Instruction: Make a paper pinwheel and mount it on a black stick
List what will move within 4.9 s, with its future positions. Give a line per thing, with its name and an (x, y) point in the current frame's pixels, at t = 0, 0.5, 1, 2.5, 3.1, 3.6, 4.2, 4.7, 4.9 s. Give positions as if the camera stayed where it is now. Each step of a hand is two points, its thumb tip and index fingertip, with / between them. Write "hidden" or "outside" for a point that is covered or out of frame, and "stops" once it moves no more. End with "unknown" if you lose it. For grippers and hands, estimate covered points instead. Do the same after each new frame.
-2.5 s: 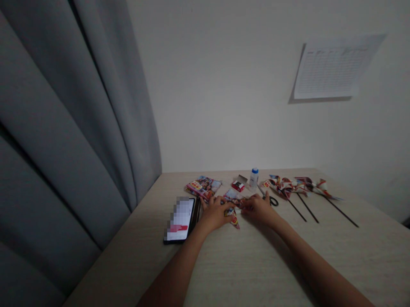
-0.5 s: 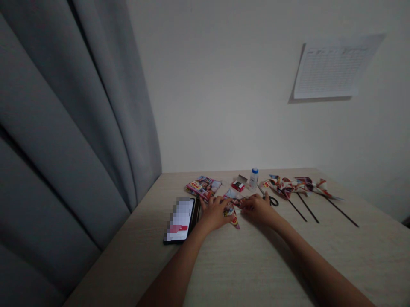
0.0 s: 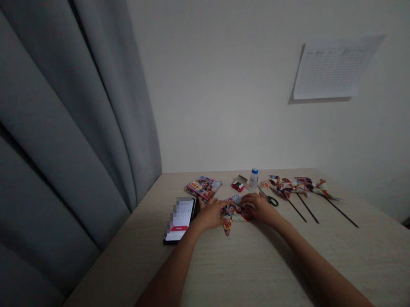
clear glue bottle with blue top: (254, 179) (254, 179) (254, 179) (254, 179) (253, 184) (250, 189) (242, 195) (245, 192) (248, 189)
left hand: (229, 222)/(233, 203) (224, 218)/(228, 199) (226, 210)/(227, 203) (229, 213)/(230, 207) (229, 214)/(230, 209) stops

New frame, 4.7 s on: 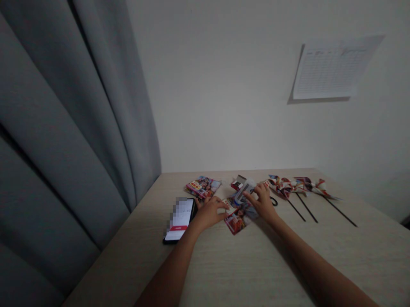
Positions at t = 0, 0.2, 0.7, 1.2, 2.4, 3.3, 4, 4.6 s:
clear glue bottle with blue top: (244, 192) (247, 188) (247, 186) (247, 186) (254, 181) stops
right hand: (243, 193)/(245, 192) (247, 191)/(248, 189) (246, 192)/(245, 185) (251, 189)/(247, 181) (256, 191)/(249, 185) (252, 194)/(252, 187) (244, 217)/(244, 215) (244, 222)/(243, 217)

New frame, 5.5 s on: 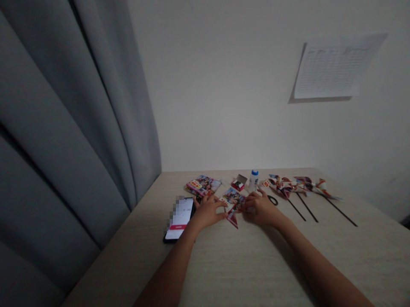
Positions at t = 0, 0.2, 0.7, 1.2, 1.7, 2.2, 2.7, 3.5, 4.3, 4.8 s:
right hand: (247, 215)/(241, 213) (242, 211)/(243, 213) (241, 207)/(240, 205) (242, 204)/(243, 204) (242, 205)/(239, 203) (241, 208)/(238, 208) (241, 207)/(235, 205) (241, 207)/(236, 207) (242, 206)/(236, 208) (240, 210)/(237, 208)

